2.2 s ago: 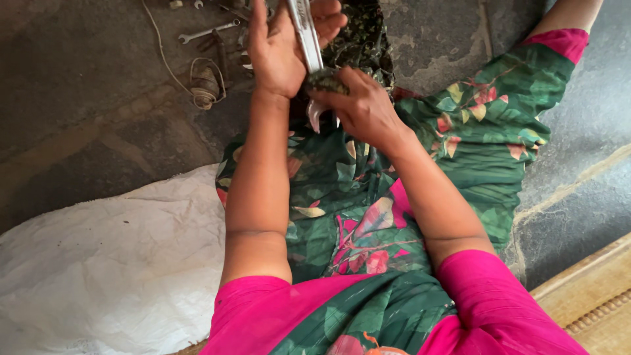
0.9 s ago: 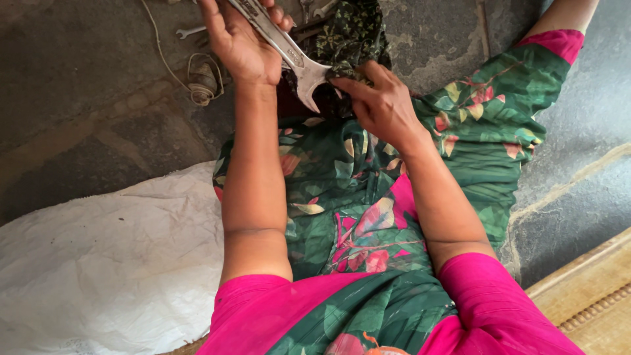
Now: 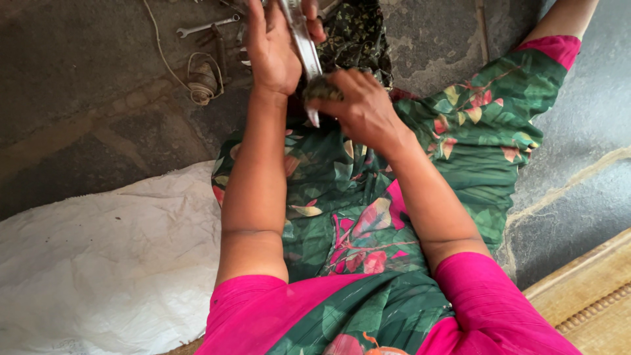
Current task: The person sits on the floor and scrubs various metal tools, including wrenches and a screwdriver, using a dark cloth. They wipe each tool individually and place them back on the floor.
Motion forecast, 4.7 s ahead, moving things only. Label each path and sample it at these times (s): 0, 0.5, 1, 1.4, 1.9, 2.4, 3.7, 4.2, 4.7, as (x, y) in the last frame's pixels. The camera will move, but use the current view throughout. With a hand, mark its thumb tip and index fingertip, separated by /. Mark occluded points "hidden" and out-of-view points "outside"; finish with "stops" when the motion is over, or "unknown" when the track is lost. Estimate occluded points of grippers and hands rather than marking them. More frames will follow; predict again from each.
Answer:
large silver open-end wrench: (300, 30) (298, 29) (288, 30) (270, 27) (242, 21) (218, 22) hidden hidden hidden
dark patterned cloth: (350, 51) (351, 52) (352, 45) (348, 45) (357, 63) stops
left hand: (247, 2)/outside (241, 6)/outside (228, 7)/outside (215, 10)/outside (211, 8)/outside (167, 14)/outside (303, 10)/(314, 1) (305, 16)/(317, 10) (307, 13)/(319, 13)
right hand: (339, 109)/(309, 104) (337, 119)/(308, 116) (344, 90)/(322, 71) (357, 96)/(334, 84) (313, 91)/(318, 57) (281, 80)/(285, 94) outside unknown

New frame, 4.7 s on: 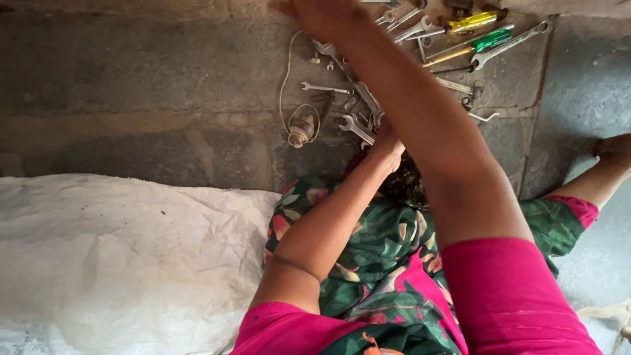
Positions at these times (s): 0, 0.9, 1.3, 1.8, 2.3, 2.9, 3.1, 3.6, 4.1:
dark patterned cloth: (406, 181) (406, 181) (406, 181) (406, 181) (406, 181) (406, 181) (406, 181) (427, 165) (437, 175)
long green-handled screwdriver with yellow sleeve: (449, 56) (449, 56) (449, 56) (449, 56) (450, 71) (454, 77) (437, 83) (449, 86) (469, 101)
left hand: (415, 108)/(419, 109) (409, 83)/(410, 80) (412, 87)/(405, 76) (401, 118)/(399, 87) (418, 118)/(411, 113) (433, 123)/(429, 116) (417, 129)/(409, 125) (436, 123)/(431, 123) (446, 141)/(440, 144)
right hand: (287, 10)/outside (413, 185)/(425, 165) (406, 184)/(416, 168) (407, 180)/(419, 171) (406, 178)/(417, 172) (428, 176)/(437, 167) (444, 175)/(454, 167) (438, 184)/(441, 182) (484, 181)/(480, 182)

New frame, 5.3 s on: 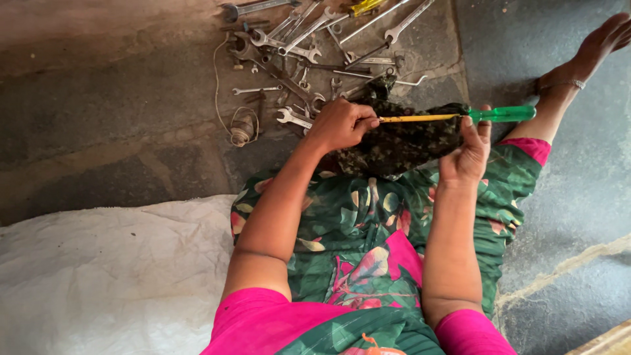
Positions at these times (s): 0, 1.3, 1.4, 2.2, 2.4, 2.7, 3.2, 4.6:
dark patterned cloth: (399, 136) (406, 131) (405, 132) (407, 130) (409, 132) (425, 130) (392, 132) (397, 130)
right hand: (464, 122)/(486, 105) (480, 121)/(507, 100) (473, 122)/(498, 97) (461, 124)/(488, 103) (466, 128)/(495, 107) (513, 132)/(537, 106) (431, 130)/(455, 103) (446, 124)/(478, 103)

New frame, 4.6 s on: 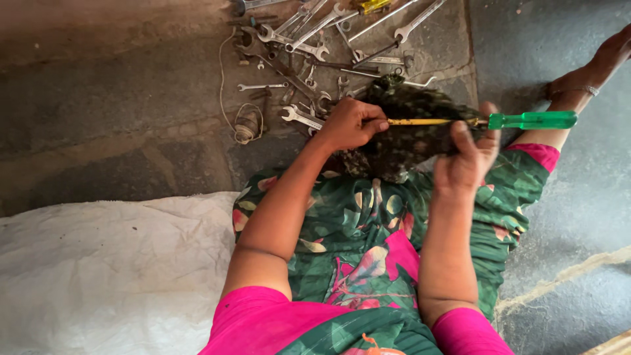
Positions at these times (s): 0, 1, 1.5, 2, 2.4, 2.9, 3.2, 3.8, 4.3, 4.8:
dark patterned cloth: (404, 130) (401, 131) (383, 138) (384, 140) (390, 133) (415, 111) (418, 109) (447, 128) (432, 131) (437, 132)
long green-handled screwdriver with yellow sleeve: (434, 121) (439, 119) (442, 117) (453, 121) (443, 130) (395, 139) (393, 139) (396, 130) (408, 118) (415, 129)
left hand: (387, 125)/(385, 124) (386, 124)/(381, 129) (386, 125)/(381, 131) (390, 128)/(387, 118) (366, 93)/(368, 126) (386, 138)/(383, 164) (383, 159)/(387, 160) (375, 154)/(381, 153) (388, 138)/(391, 134) (389, 139)/(394, 124)
right hand: (454, 126)/(487, 105) (453, 132)/(462, 102) (408, 132)/(421, 104) (408, 125)/(419, 113) (428, 127)/(434, 115) (417, 139)/(407, 118) (427, 137)/(416, 113) (548, 141)/(563, 140) (498, 117)/(496, 105) (520, 123)/(527, 115)

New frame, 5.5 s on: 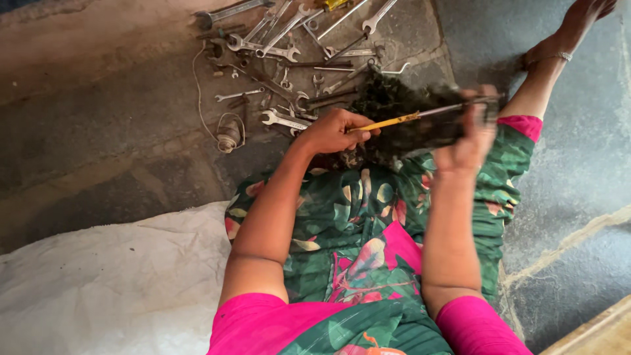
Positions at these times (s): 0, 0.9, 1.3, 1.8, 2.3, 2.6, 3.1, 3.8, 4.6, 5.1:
dark patterned cloth: (406, 118) (368, 127) (406, 115) (391, 122) (386, 121) (401, 118) (381, 128) (371, 133) (355, 133) (353, 129)
long green-handled screwdriver with yellow sleeve: (390, 122) (407, 105) (409, 115) (400, 115) (406, 110) (407, 106) (447, 106) (450, 107) (442, 111) (386, 97)
left hand: (369, 137)/(376, 133) (370, 125)/(361, 118) (374, 130)/(363, 130) (371, 130)/(361, 131) (371, 128)/(363, 135) (371, 127)/(364, 137) (374, 135)/(363, 134) (361, 107)/(353, 131) (355, 102)/(368, 110) (355, 106)/(361, 96)
right hand: (475, 108)/(486, 89) (378, 120)/(385, 103) (470, 103)/(481, 88) (427, 111)/(436, 94) (431, 117)/(425, 91) (471, 103)/(460, 81) (420, 109)/(418, 98) (396, 118)/(393, 103) (361, 127)/(374, 104) (357, 129)/(368, 111)

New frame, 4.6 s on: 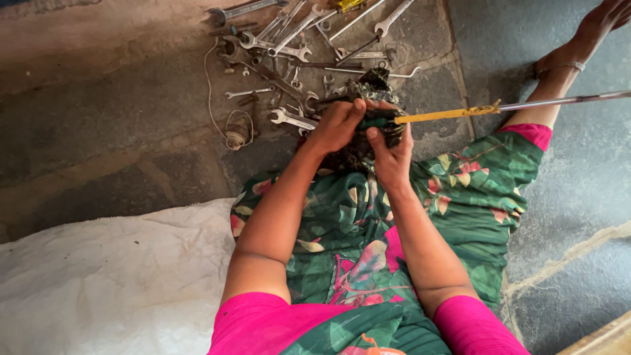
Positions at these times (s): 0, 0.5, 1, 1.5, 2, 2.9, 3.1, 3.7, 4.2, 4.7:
dark patterned cloth: (363, 133) (360, 129) (362, 122) (367, 117) (357, 126) (363, 119) (362, 125) (357, 128) (365, 120) (366, 119)
long green-handled screwdriver with yellow sleeve: (452, 114) (395, 99) (372, 67) (340, 49) (306, 52) (320, 49) (340, 56) (354, 57) stops
left hand: (364, 102)/(376, 111) (364, 106)/(370, 96) (371, 108)/(367, 105) (347, 85)/(351, 83) (326, 72)/(334, 66) (342, 84)/(343, 62) (356, 98)/(358, 77) (359, 104)/(366, 88) (355, 101)/(360, 82) (356, 101)/(362, 81)
right hand: (369, 128)/(383, 105) (364, 129)/(376, 112) (349, 131)/(365, 113) (349, 139)/(356, 123) (377, 125)/(382, 115) (368, 134)/(371, 125) (366, 128)/(369, 109) (350, 130)/(362, 99) (345, 139)/(352, 114) (347, 137)/(357, 107)

